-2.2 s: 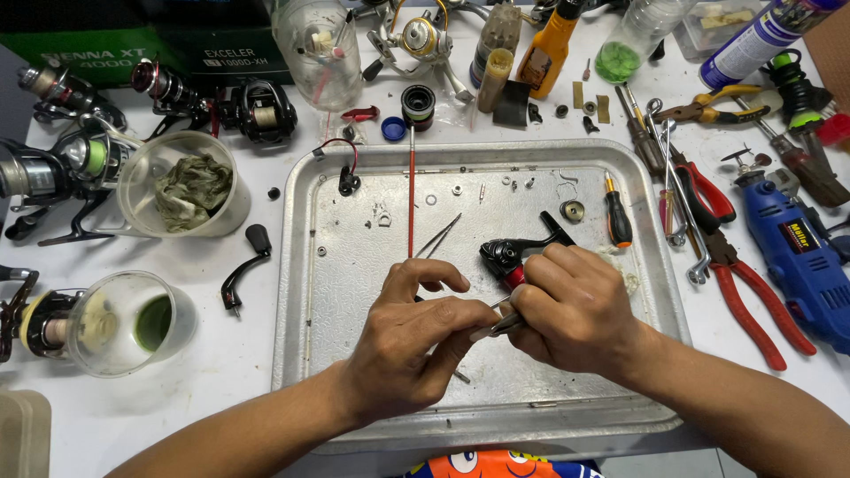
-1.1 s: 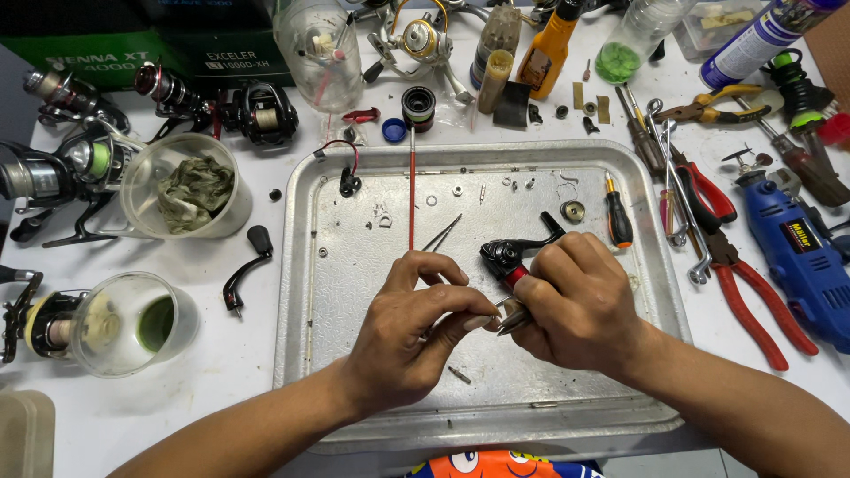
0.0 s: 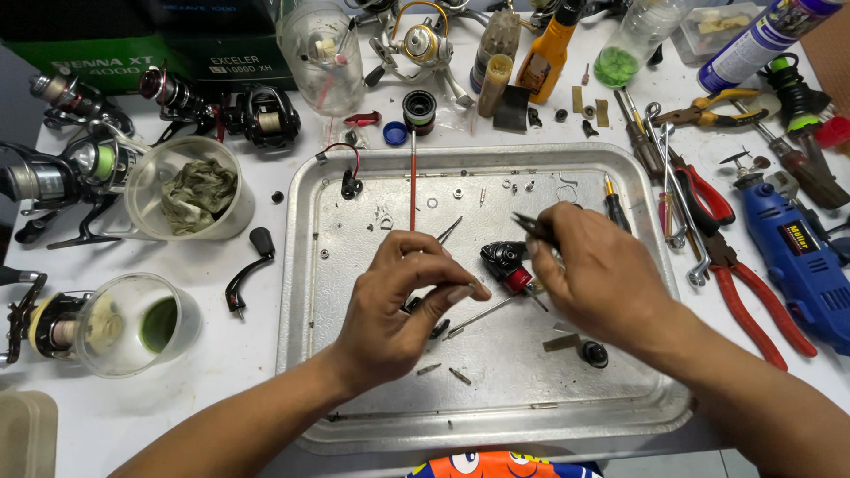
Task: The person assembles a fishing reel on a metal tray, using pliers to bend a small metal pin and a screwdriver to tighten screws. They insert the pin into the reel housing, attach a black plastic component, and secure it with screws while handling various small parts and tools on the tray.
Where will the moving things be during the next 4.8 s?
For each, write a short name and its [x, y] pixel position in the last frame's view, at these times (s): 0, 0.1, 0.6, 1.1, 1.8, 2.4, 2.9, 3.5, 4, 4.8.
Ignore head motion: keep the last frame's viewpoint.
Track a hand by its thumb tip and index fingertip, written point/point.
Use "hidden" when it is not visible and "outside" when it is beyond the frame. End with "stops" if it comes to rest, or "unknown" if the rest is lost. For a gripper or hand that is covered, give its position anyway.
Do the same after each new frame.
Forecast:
black-handled pliers: [541, 231] [555, 214] [560, 217] [550, 239] [561, 233] stops
small bent metal pin: [474, 287] [467, 272] [458, 245] [456, 236] [440, 221] [445, 228] [464, 259] [465, 265] [471, 271] [471, 281]
small bent metal pin: hidden hidden hidden hidden hidden [458, 290] [477, 252] [475, 257] [482, 263] [477, 279]
left hand: [467, 291]/[474, 281] [460, 278]/[464, 269] [452, 251]/[454, 237] [451, 246]/[458, 229] [433, 227]/[433, 215] [438, 237]/[441, 223] [456, 264]/[458, 253] [458, 269]/[459, 261] [462, 277]/[471, 268] [468, 280]/[472, 277]
right hand: [532, 245]/[547, 242] [546, 228]/[564, 227] [561, 227]/[574, 215] [533, 243]/[544, 217] [455, 311]/[444, 304] [475, 305]/[466, 288] [491, 262]/[482, 260] [490, 259]/[479, 266] [498, 268]/[481, 268] [495, 282]/[476, 285]

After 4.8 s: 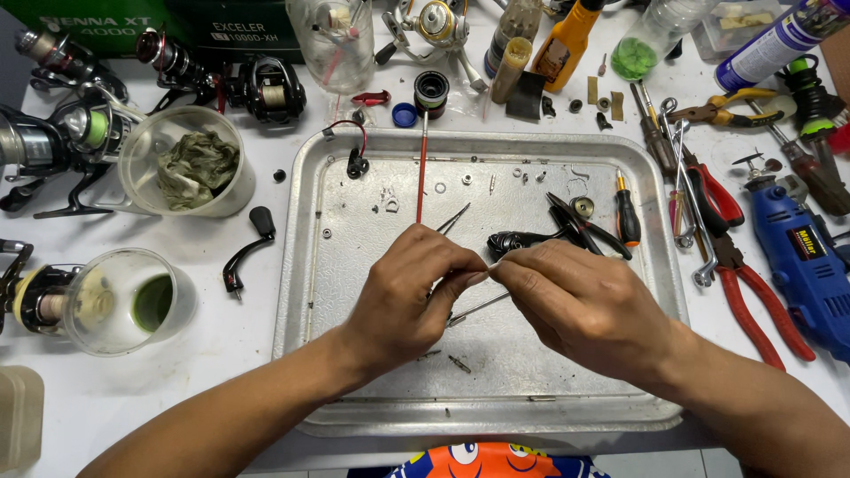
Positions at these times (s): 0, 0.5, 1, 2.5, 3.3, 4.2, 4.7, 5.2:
small bent metal pin: [486, 272] [496, 291] [496, 277] [502, 290] [503, 297] [502, 315] [505, 303] [493, 280]
small bent metal pin: [493, 270] [501, 293] [509, 275] [514, 287] [512, 293] [511, 311] [515, 302] [510, 276]
left hand: [482, 270]/[487, 268] [492, 286]/[494, 291] [485, 283]/[489, 271] [492, 294]/[501, 282] [484, 295]/[500, 287] [490, 314]/[502, 310] [493, 307]/[501, 295] [485, 287]/[491, 274]
right hand: [512, 273]/[492, 276] [511, 282]/[499, 286] [539, 278]/[515, 271] [532, 301]/[527, 280] [529, 305]/[522, 287] [517, 314]/[520, 303] [528, 309]/[529, 302] [518, 279]/[518, 271]

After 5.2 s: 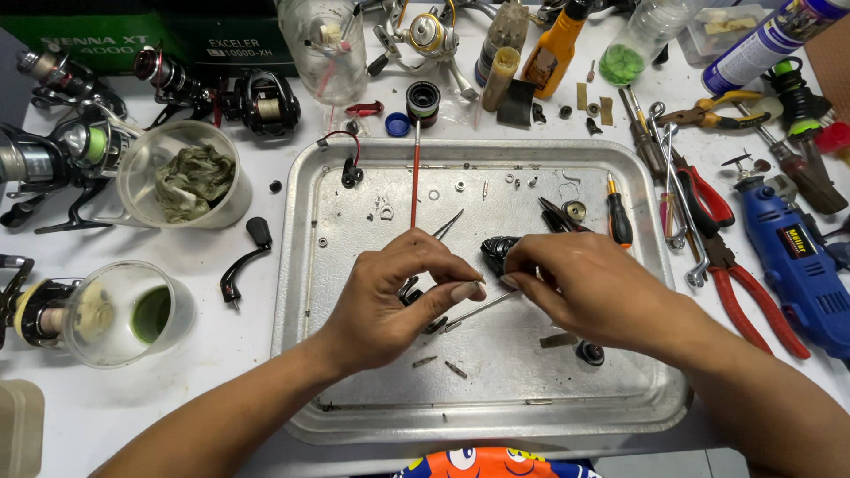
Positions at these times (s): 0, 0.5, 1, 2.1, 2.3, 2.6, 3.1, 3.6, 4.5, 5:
red and black needle-nose pliers: [699, 195] [699, 195] hidden [702, 181] [695, 180] [729, 177] [587, 278] [554, 285] [559, 249] [561, 250]
small bent metal pin: [482, 283] [456, 242] [455, 239] [453, 237] [459, 246] [466, 263] [467, 275] [480, 304] [479, 294] [480, 293]
small bent metal pin: [502, 279] [476, 284] [476, 286] [476, 286] [476, 286] [476, 286] hidden hidden hidden hidden
left hand: [475, 290]/[480, 277] [450, 245]/[453, 234] [447, 245]/[451, 237] [447, 246]/[451, 235] [451, 251]/[454, 240] [459, 269]/[469, 261] [456, 278]/[469, 271] [469, 309]/[480, 293] [471, 301]/[480, 288] [473, 301]/[482, 294]
right hand: [510, 282]/[510, 274] [480, 285]/[484, 280] [609, 192]/[624, 177] [679, 187]/[723, 204] [668, 189]/[710, 191] [710, 175]/[738, 174] [565, 308]/[549, 300] [553, 252]/[552, 245] [588, 197]/[572, 216] [593, 193]/[578, 220]

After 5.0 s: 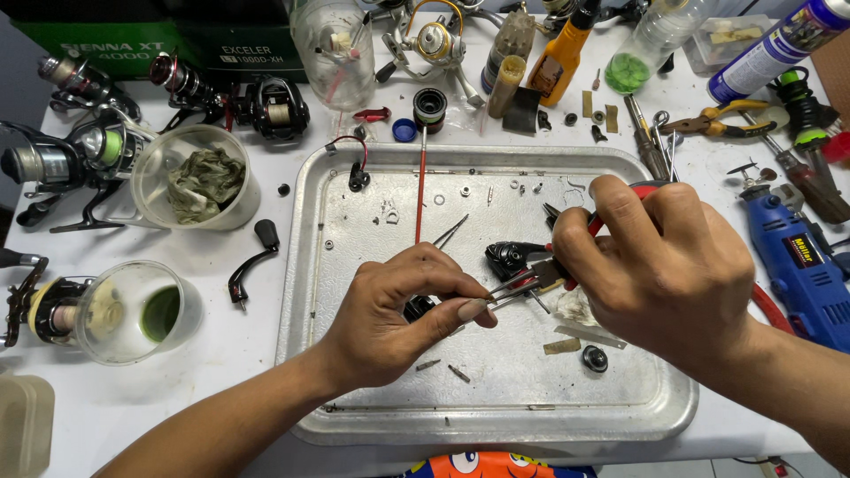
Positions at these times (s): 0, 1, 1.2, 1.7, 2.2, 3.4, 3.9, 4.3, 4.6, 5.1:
red and black needle-nose pliers: [571, 259] [560, 263] [561, 266] [557, 275] [558, 289] [560, 279] [560, 283] [557, 286] [556, 292] [559, 298]
left hand: [482, 308]/[490, 301] [478, 291]/[486, 292] [476, 291]/[488, 290] [481, 300]/[484, 293] [471, 305]/[478, 298] [471, 296]/[482, 287] [470, 296]/[478, 293] [470, 302]/[480, 294] [472, 304]/[482, 299] [475, 306]/[485, 301]
right hand: [602, 202]/[587, 229] [600, 200]/[604, 237] [597, 202]/[602, 240] [571, 216]/[587, 231] [595, 220]/[603, 278] [613, 227]/[606, 253] [607, 223]/[602, 259] [608, 225]/[598, 254] [569, 231]/[599, 276] [562, 245]/[604, 285]

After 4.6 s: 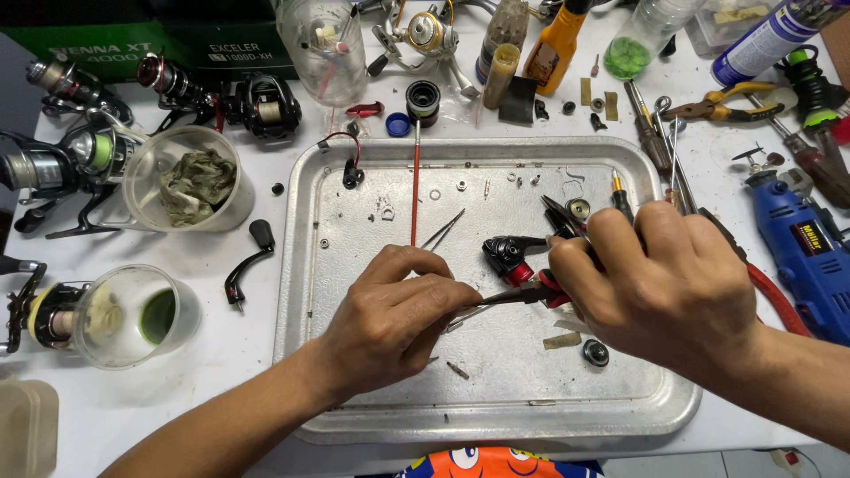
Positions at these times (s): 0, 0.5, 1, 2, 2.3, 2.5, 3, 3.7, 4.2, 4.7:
red and black needle-nose pliers: [551, 288] [555, 294] [570, 267] [554, 272] [548, 273] [544, 271] [532, 266] [547, 277] [552, 275] [531, 269]
small bent metal pin: [479, 303] [483, 307] [479, 292] [474, 289] [473, 290] [472, 285] [464, 274] [478, 283] [478, 292] [470, 283]
left hand: [464, 303]/[475, 297] [468, 305]/[479, 299] [464, 297]/[474, 289] [463, 297]/[475, 286] [467, 297]/[471, 284] [467, 294]/[466, 284] [460, 282]/[458, 275] [475, 299]/[475, 282] [474, 300]/[476, 290] [472, 290]/[472, 305]
right hand: [563, 226]/[595, 271] [556, 240]/[601, 279] [636, 219]/[598, 221] [584, 227]/[579, 241] [586, 220]/[586, 245] [588, 220]/[583, 239] [562, 222]/[564, 241] [544, 236]/[579, 263] [584, 221]/[584, 245] [556, 229]/[567, 245]

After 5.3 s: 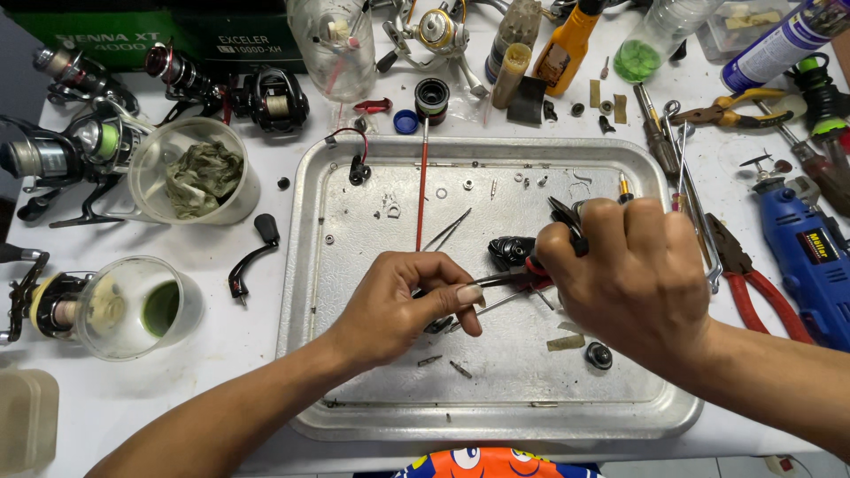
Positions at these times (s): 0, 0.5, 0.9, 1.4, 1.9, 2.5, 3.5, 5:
red and black needle-nose pliers: [538, 270] [558, 279] [559, 288] [557, 303] [555, 311] [558, 288] [557, 267] [563, 348]
small bent metal pin: [475, 284] [478, 279] [480, 286] [482, 295] [481, 303] [484, 287] [476, 291] [462, 254]
left hand: [481, 294]/[479, 307] [475, 288]/[474, 293] [477, 300]/[484, 284] [478, 298]/[480, 293] [476, 305]/[476, 305] [480, 291]/[480, 286] [474, 295]/[469, 311] [453, 256]/[462, 243]
right hand: [566, 226]/[572, 239] [553, 298]/[570, 271] [549, 307]/[573, 291] [545, 326]/[558, 309] [541, 332]/[547, 324] [553, 306]/[567, 293] [587, 258]/[581, 287] [488, 289]/[486, 288]

